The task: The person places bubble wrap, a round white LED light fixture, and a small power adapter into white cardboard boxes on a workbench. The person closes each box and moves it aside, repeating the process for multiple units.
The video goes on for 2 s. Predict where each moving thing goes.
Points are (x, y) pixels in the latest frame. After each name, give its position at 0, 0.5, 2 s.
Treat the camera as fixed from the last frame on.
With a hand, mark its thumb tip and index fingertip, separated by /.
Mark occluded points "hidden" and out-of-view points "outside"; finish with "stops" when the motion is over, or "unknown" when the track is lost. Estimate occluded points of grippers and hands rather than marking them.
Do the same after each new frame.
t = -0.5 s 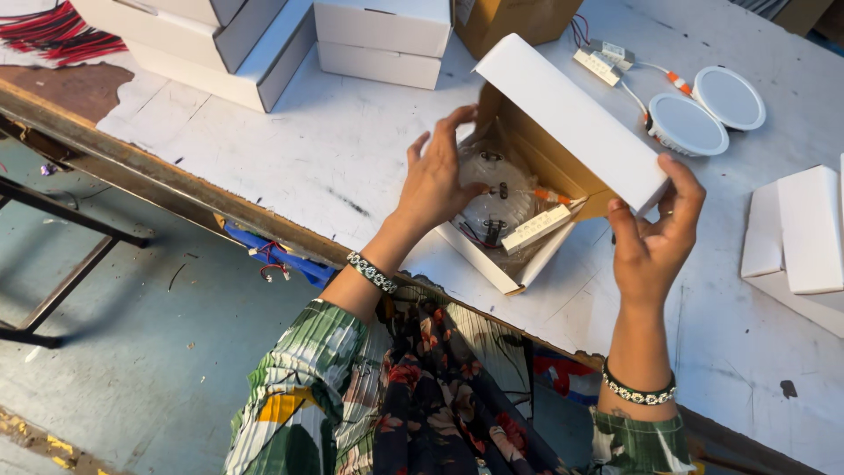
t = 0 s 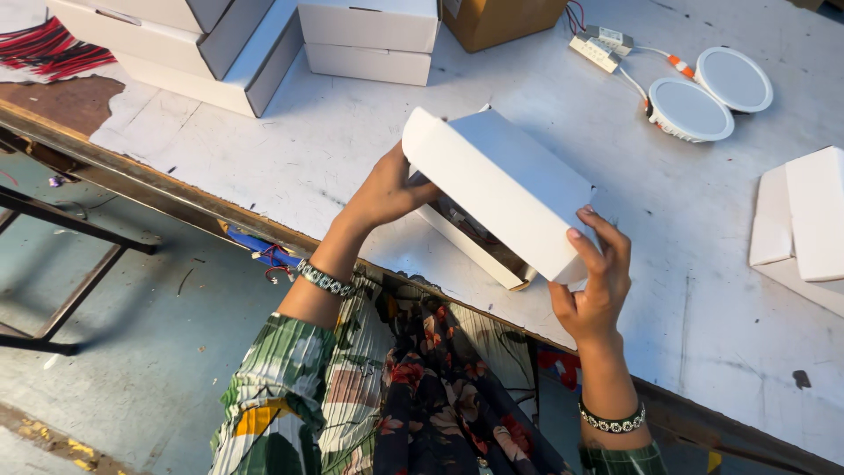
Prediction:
white cardboard box with hinged lid: (498, 195) (522, 199) (519, 195)
left hand: (446, 191)/(436, 127) (454, 230)/(454, 208) (480, 287)/(476, 245)
right hand: (550, 261)/(572, 232) (589, 276)/(582, 258) (600, 266)/(590, 257)

